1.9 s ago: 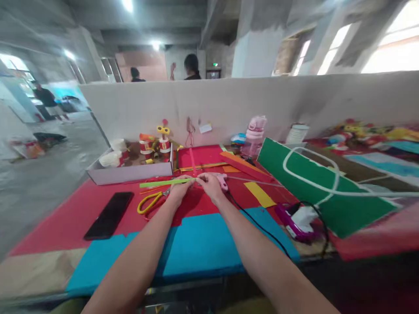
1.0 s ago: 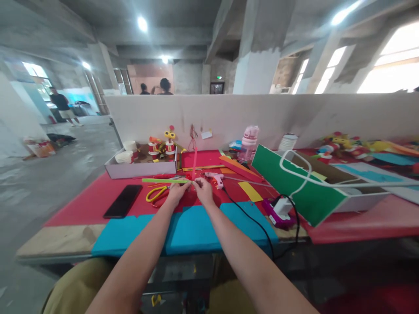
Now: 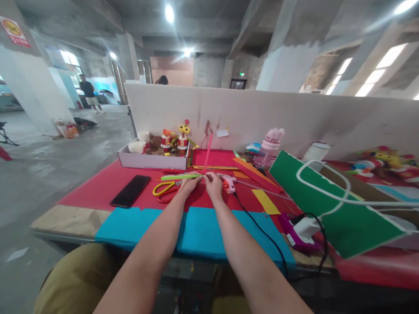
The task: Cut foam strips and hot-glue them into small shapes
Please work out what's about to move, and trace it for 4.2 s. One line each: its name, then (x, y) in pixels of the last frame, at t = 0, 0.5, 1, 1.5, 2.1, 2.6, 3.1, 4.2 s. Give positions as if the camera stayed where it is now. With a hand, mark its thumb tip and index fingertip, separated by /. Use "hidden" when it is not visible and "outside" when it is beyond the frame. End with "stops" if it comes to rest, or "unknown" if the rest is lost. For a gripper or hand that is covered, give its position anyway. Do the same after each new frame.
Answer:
lime green foam strip: (181, 176) (181, 178) (194, 157) (193, 157) (195, 156) (208, 156) (208, 156) (215, 153)
red foam strip: (208, 154) (219, 156) (222, 167) (224, 166) (188, 195) (184, 176) (183, 176) (184, 172)

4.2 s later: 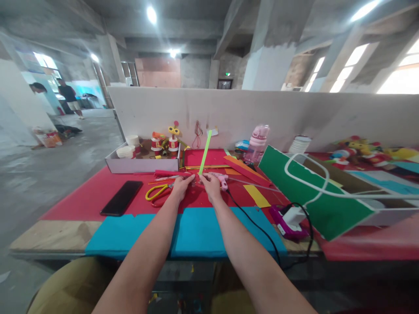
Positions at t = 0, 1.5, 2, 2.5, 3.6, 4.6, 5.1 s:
lime green foam strip: (206, 153) (217, 160) (217, 164) (219, 164) (182, 197) (172, 182) (172, 180)
red foam strip: (175, 174) (180, 160) (178, 164) (181, 160) (184, 160) (199, 155) (197, 157)

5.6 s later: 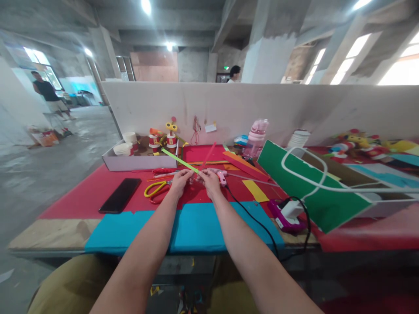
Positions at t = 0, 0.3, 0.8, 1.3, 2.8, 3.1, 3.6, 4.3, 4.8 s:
lime green foam strip: (181, 161) (175, 163) (180, 158) (182, 157) (201, 152) stops
red foam strip: (208, 157) (208, 154) (212, 156) (212, 158) (174, 168) stops

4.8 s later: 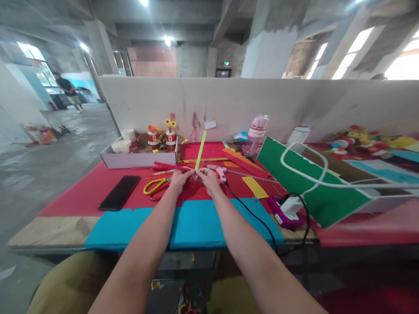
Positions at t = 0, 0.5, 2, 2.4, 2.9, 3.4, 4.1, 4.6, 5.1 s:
lime green foam strip: (200, 150) (214, 157) (213, 165) (177, 181) (173, 169) (174, 167) (179, 164) (185, 155) (186, 155)
red foam strip: (173, 166) (185, 152) (190, 153) (190, 150) (197, 149) (203, 152) (205, 154) (211, 158) (213, 159)

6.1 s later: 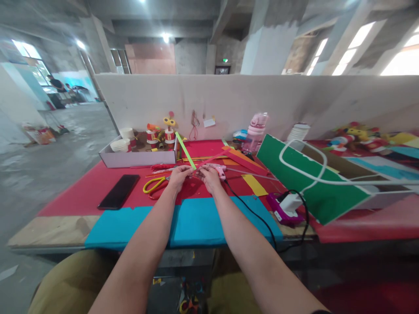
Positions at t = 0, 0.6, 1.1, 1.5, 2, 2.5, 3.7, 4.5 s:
lime green foam strip: (186, 151) (186, 150) (187, 149) (189, 148) (201, 146) (200, 149) (201, 149) (204, 150)
red foam strip: (213, 161) (198, 178) (210, 188) (183, 181) (175, 168) (174, 165) (174, 166) (176, 162)

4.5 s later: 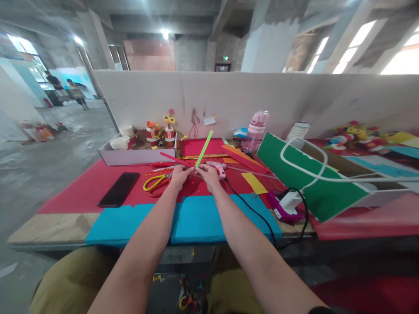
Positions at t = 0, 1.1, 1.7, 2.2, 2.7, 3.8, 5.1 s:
lime green foam strip: (204, 148) (210, 152) (212, 154) (214, 156) (213, 157) (210, 154) (209, 147)
red foam strip: (177, 160) (181, 154) (183, 152) (183, 152) (182, 149) (177, 148) (174, 157)
left hand: (197, 168)/(192, 171) (195, 166)/(191, 170) (195, 167)/(192, 169) (195, 168)/(193, 170) (196, 167)/(192, 170) (194, 166)/(189, 169) (190, 161)/(188, 165)
right hand: (195, 167)/(196, 167) (194, 167)/(196, 169) (194, 167)/(196, 168) (195, 166)/(197, 168) (204, 161)/(205, 166) (209, 149)/(212, 157) (195, 166)/(195, 172)

